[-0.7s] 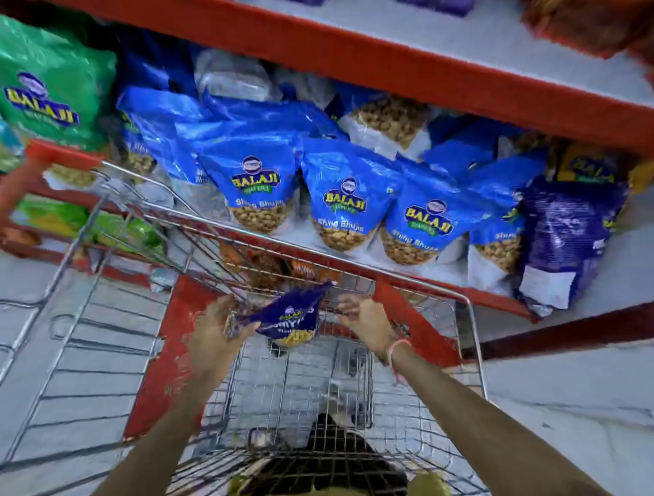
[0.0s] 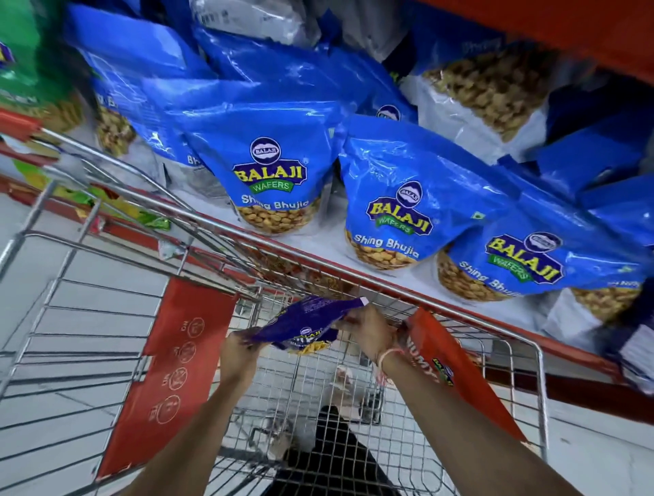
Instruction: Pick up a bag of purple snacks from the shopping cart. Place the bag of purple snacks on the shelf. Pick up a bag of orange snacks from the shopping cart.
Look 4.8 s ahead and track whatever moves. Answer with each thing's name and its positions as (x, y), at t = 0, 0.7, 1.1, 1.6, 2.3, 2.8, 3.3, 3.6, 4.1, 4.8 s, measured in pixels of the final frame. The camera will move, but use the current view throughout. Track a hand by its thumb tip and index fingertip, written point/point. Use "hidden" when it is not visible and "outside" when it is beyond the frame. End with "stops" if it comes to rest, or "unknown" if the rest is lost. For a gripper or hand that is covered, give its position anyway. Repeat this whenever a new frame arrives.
purple Numyums snack bag: (306, 325) (341, 351) hidden hidden hidden hidden hidden hidden hidden hidden
orange Numyums snack bag: (450, 370) (450, 370) (450, 370) (450, 370) (450, 370) (450, 370) (450, 370) (450, 370) (448, 377) (423, 381)
left hand: (269, 340)/(279, 332) (271, 326)/(261, 335) unknown
right hand: (339, 320)/(339, 321) (408, 347)/(402, 325) unknown

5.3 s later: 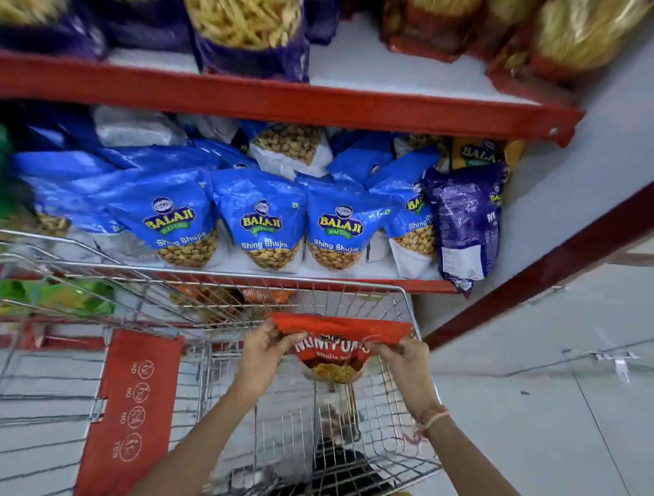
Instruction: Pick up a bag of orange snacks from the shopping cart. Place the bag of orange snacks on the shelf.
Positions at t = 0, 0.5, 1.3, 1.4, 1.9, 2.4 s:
orange Numyums snack bag: (335, 348) (369, 215) outside outside outside outside
left hand: (300, 340)/(299, 326) (312, 197)/(308, 180) outside outside outside outside
right hand: (369, 348)/(369, 347) (415, 209)/(416, 196) outside outside outside outside/(498, 7)

